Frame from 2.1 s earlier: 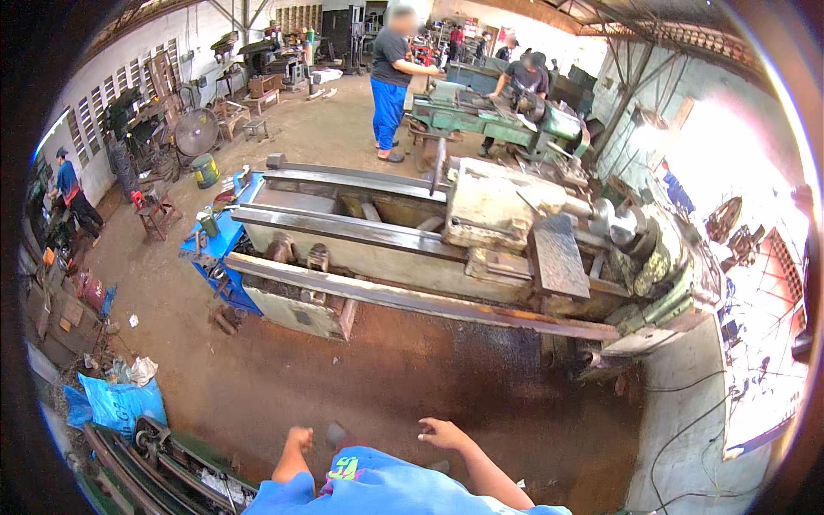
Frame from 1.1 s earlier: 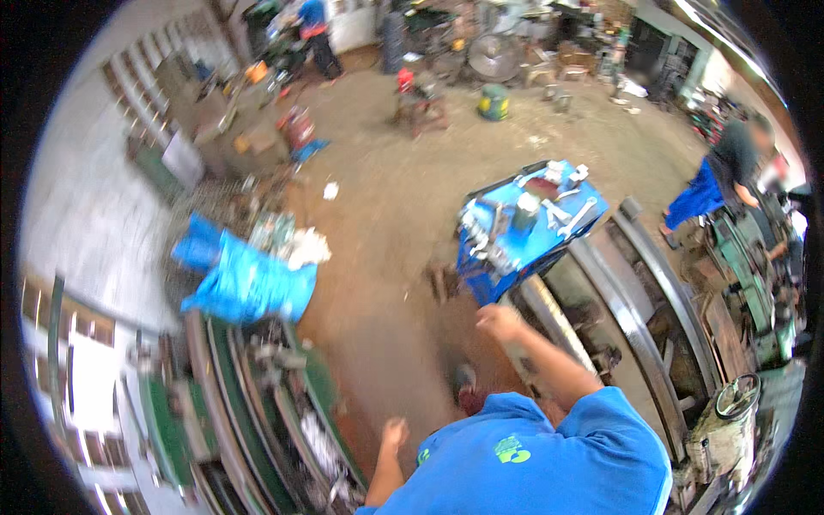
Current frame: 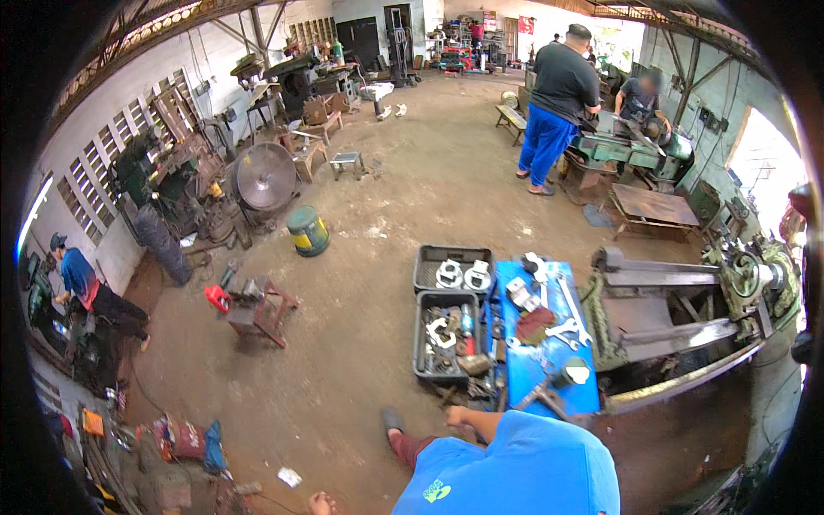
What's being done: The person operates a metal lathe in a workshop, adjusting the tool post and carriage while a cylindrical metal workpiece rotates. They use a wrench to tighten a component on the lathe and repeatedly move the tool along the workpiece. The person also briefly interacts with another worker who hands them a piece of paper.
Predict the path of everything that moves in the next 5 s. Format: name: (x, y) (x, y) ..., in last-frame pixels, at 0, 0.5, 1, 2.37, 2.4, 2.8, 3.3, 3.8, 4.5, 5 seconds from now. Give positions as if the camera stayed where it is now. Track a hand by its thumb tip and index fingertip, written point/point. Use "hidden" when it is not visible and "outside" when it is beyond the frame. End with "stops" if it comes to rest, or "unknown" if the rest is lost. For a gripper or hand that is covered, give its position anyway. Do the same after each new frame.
left hand: (325, 486)/(321, 487) (306, 396)/(310, 402) (308, 269)/(305, 273) (473, 157)/(470, 159) (484, 155)/(482, 158) (523, 169)/(519, 170) (570, 183)/(565, 182) (636, 204)/(631, 204) (678, 228)/(675, 229) (707, 242)/(705, 245)
right hand: (447, 426)/(448, 422) (374, 329)/(379, 331) (411, 270)/(412, 273) (499, 216)/(498, 219) (501, 216)/(501, 219) (519, 229)/(516, 231) (603, 223)/(603, 227) (629, 242)/(628, 245) (676, 267)/(675, 270) (677, 263)/(675, 266)

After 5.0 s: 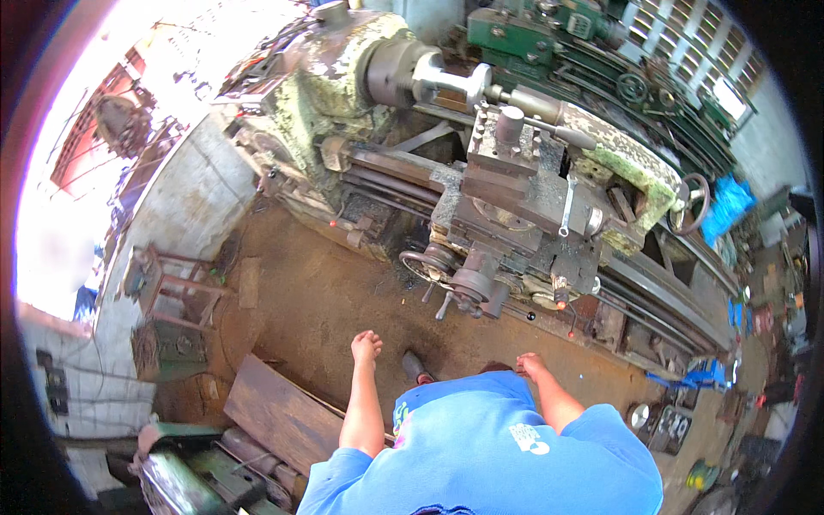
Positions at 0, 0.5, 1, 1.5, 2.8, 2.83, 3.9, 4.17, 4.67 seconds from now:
lathe carriage handwheel: (427, 269) (431, 272) (440, 281) (438, 281) (430, 274) (430, 274) (439, 277) (438, 276) (421, 271)
lathe feed lever with black knob: (528, 315) (528, 315) (525, 323) (521, 322) (511, 322) (510, 322) (516, 317) stops
left hand: (372, 331)/(372, 330) (422, 252)/(422, 263) (426, 268)/(392, 270) (421, 267)/(405, 272) (414, 263)/(409, 270) (413, 263)/(408, 270) (422, 264)/(392, 266) (421, 262)/(394, 264) (355, 373)/(352, 371)
right hand: (516, 359)/(517, 357) (511, 342)/(512, 338) (520, 324)/(518, 327) (531, 326)/(520, 329) (516, 326)/(512, 328) (516, 326)/(512, 329) (568, 291)/(571, 301) (568, 282)/(569, 290) (567, 278)/(569, 282)

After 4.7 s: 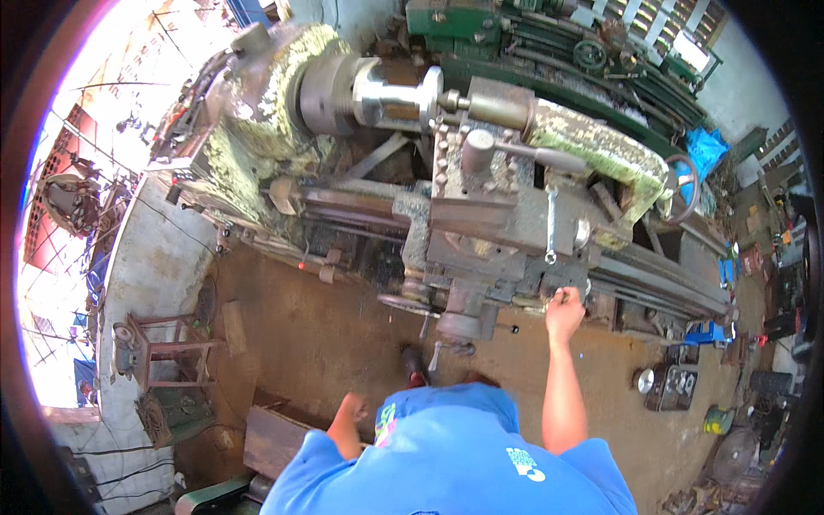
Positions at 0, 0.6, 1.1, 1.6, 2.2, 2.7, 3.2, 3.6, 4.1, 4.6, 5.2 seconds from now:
left hand: (363, 408)/(360, 406) (390, 450)/(393, 454) (393, 442)/(394, 442) (389, 421)/(390, 424) (373, 443)/(373, 444) (376, 439)/(377, 440) (388, 420)/(386, 419) (388, 423)/(386, 422) (390, 414)/(388, 414) (391, 417)/(390, 417) (398, 433)/(398, 432)
right hand: (561, 290)/(563, 292) (552, 281)/(550, 282) (561, 370)/(560, 370) (581, 329)/(579, 329) (564, 275)/(566, 277) stops

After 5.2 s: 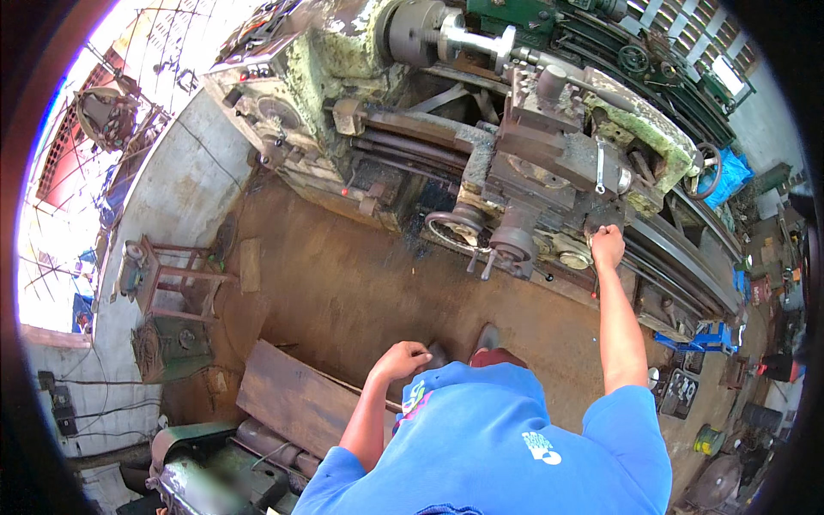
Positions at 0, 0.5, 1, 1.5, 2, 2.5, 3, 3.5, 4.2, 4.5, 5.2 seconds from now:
left hand: (429, 360)/(427, 361) outside (684, 514)/(686, 514) outside (709, 430)/(704, 427) (427, 351)/(418, 345) (432, 321)/(426, 315) (411, 331)/(400, 332) (421, 331)/(412, 328) (423, 322)/(416, 324) (468, 223)/(429, 212)
right hand: (602, 227)/(605, 233) (598, 221)/(598, 227) (536, 425)/(538, 422) (565, 395)/(564, 392) (552, 392)/(550, 390) (542, 382)/(539, 382) (529, 315)/(531, 315) (527, 320)/(527, 320) (524, 323)/(525, 323) (525, 324)/(525, 325) (555, 310)/(553, 309)

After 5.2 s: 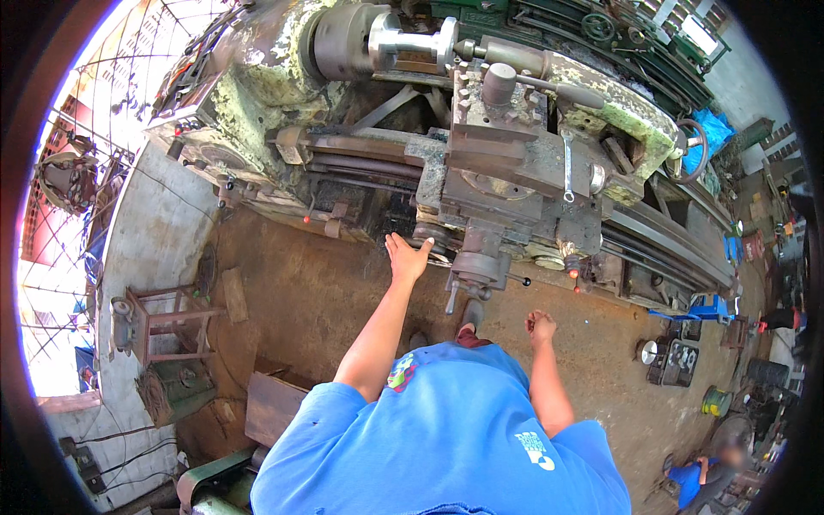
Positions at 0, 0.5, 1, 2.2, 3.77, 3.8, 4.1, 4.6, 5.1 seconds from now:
left hand: (432, 241)/(391, 234) (430, 242)/(388, 235) (426, 241)/(386, 235) (420, 241)/(382, 237) (418, 238)/(396, 252) (419, 238)/(397, 252) (424, 239)/(388, 252) stops
right hand: (537, 311)/(535, 311) (527, 340)/(526, 337) (521, 336)/(520, 334) (525, 281)/(518, 283) (543, 279)/(531, 283) (545, 279)/(533, 283) (570, 276)/(564, 281) (573, 235)/(577, 237) (574, 235)/(578, 237)

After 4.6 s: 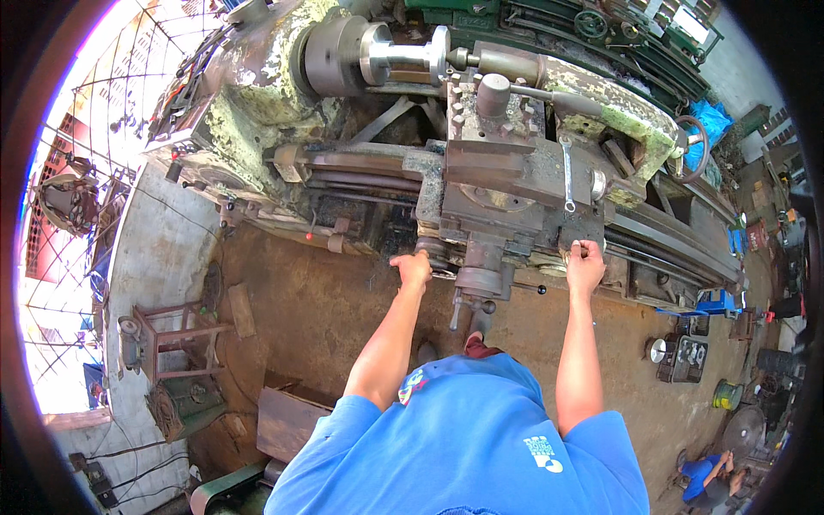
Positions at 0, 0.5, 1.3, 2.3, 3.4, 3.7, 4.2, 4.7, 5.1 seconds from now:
lathe carriage handwheel: (429, 268) (428, 267) (427, 268) (428, 267) (429, 268) (414, 268) (406, 263) (392, 266) (400, 266)
left hand: (424, 252)/(395, 263) (425, 251)/(393, 263) (421, 250)/(395, 259) (420, 249)/(390, 260) (421, 251)/(405, 256) (405, 248)/(411, 255) (448, 287)/(449, 281) (413, 273)/(412, 270) (386, 281)/(382, 264)

